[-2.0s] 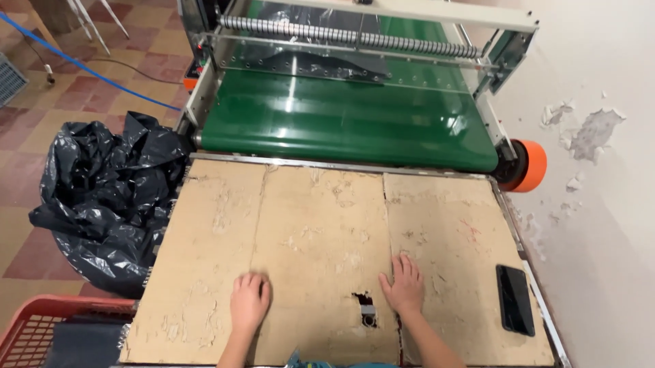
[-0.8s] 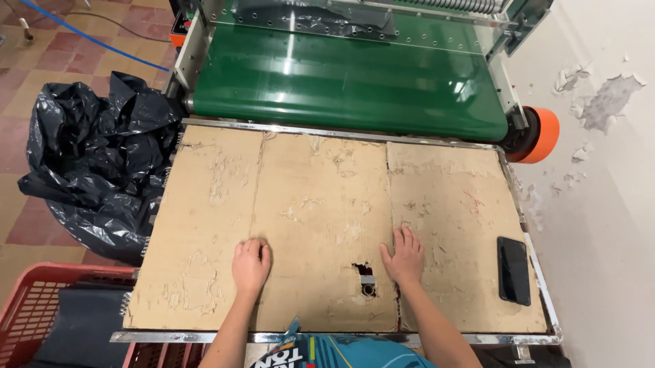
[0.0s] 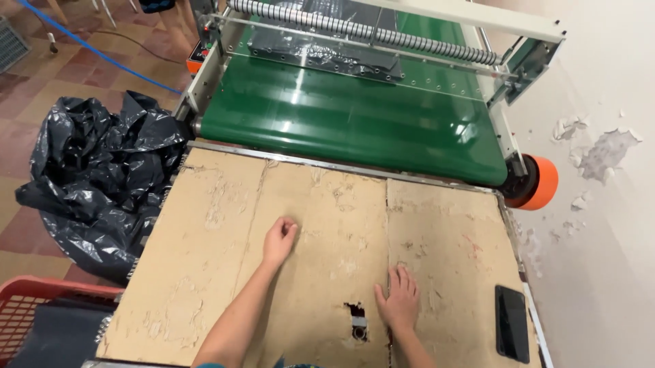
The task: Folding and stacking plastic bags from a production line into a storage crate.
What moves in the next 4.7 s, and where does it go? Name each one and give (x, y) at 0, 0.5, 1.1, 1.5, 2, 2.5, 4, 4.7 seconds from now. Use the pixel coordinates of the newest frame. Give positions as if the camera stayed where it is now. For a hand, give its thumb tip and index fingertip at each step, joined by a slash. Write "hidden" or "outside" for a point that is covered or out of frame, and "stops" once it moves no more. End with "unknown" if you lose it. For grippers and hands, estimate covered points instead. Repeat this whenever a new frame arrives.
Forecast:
dark gray plastic bag bundle: (327, 39) (327, 39) (330, 84) (346, 116) outside (282, 318) (287, 272) (333, 202)
left hand: (294, 227)/(293, 228) (305, 172)/(303, 181) (295, 149)/(300, 150) (280, 169)/(282, 168) (198, 292)/(197, 288) (242, 187)/(226, 174) (174, 349)/(165, 346) (318, 240)/(315, 217)
right hand: (377, 285)/(391, 269) (376, 284)/(390, 267) (376, 286)/(390, 268) (383, 276)/(393, 263) (418, 290)/(417, 293) (458, 310)/(454, 299) (417, 361)/(432, 348) (348, 225)/(351, 205)

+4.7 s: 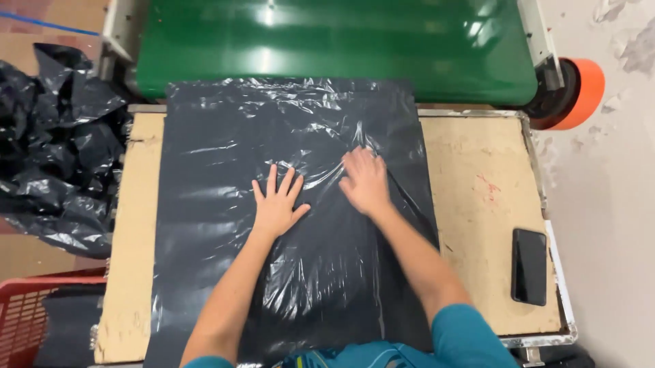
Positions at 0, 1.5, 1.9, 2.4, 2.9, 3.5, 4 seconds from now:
dark gray plastic bag bundle: (295, 220) (307, 247) (311, 248) (309, 219) (306, 236) (308, 247) (310, 239)
left hand: (309, 206)/(301, 179) (186, 184)/(170, 176) (217, 176)/(221, 163) (191, 162)/(184, 153) (201, 295)/(199, 282) (253, 277)/(234, 248) (276, 229)/(260, 196)
right hand: (342, 180)/(344, 157) (434, 196)/(426, 195) (398, 171)/(390, 159) (422, 152)/(429, 149) (420, 263)/(417, 263) (353, 262)/(366, 230) (347, 214)/(359, 187)

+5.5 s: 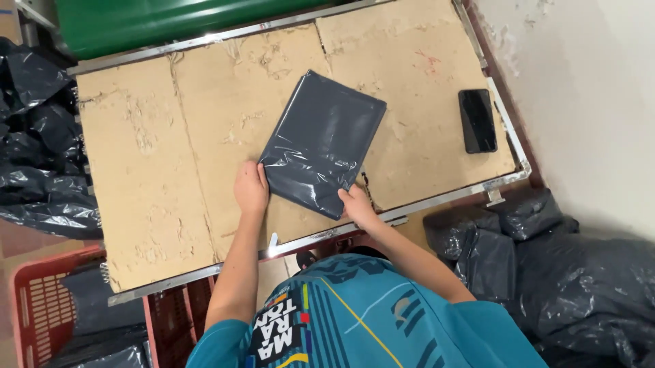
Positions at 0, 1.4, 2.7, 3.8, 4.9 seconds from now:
dark gray plastic bag bundle: (322, 143) (266, 84) (109, 275) stops
left hand: (261, 163)/(258, 171) (200, 98)/(180, 84) (165, 159)/(145, 151) (307, 210)/(307, 209) (225, 149)/(229, 152)
right hand: (339, 190)/(341, 187) (300, 134)/(301, 119) (253, 119)/(249, 101) (392, 133)/(394, 118) (361, 112)/(366, 93)

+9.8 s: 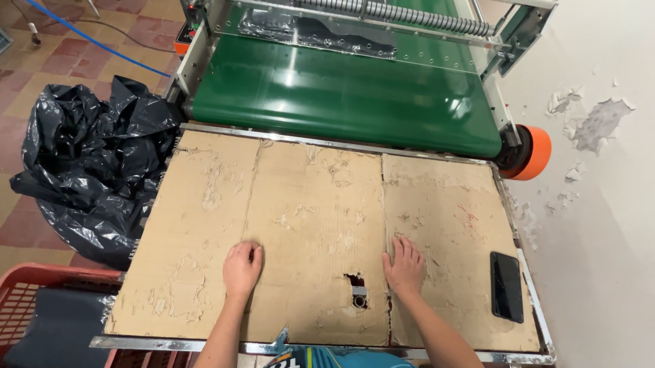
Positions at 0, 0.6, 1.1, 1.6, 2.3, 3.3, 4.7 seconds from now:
dark gray plastic bag bundle: (317, 27) (317, 27) (299, 77) (304, 175) (284, 340) outside outside
left hand: (260, 248)/(258, 251) (312, 183)/(310, 185) (296, 132)/(302, 134) (295, 164)/(298, 164) outside (160, 343)/(153, 346) outside
right hand: (386, 253)/(395, 239) (384, 252)/(394, 238) (385, 252)/(395, 237) (402, 235)/(393, 233) (418, 357)/(425, 349) outside outside

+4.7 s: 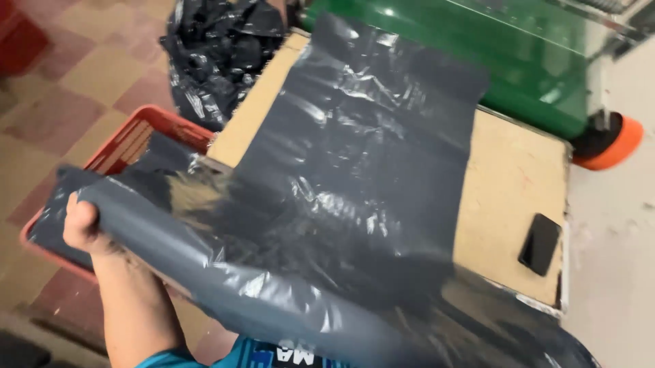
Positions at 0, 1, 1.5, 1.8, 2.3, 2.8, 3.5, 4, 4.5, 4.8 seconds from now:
dark gray plastic bag bundle: (343, 204) (372, 111) (372, 128) (370, 135) (368, 138) (371, 140) (366, 155) (384, 101) (372, 128) (372, 128)
left hand: (87, 206)/(112, 211) (253, 138)/(246, 146) (341, 151)/(334, 145) (379, 135)/(380, 117) (386, 118)/(383, 109) (307, 43)/(327, 68) (333, 92)/(336, 78) (313, 38)/(312, 33) (287, 143)/(292, 127) (374, 155)/(375, 134)
right hand: (576, 361)/(574, 344) (463, 216)/(466, 224) (396, 191)/(401, 177) (416, 134)/(422, 122) (460, 112)/(475, 114) (477, 153)/(469, 154) (435, 130)/(440, 118) (503, 106)/(505, 102) (450, 192)/(449, 187) (360, 153)/(373, 128)

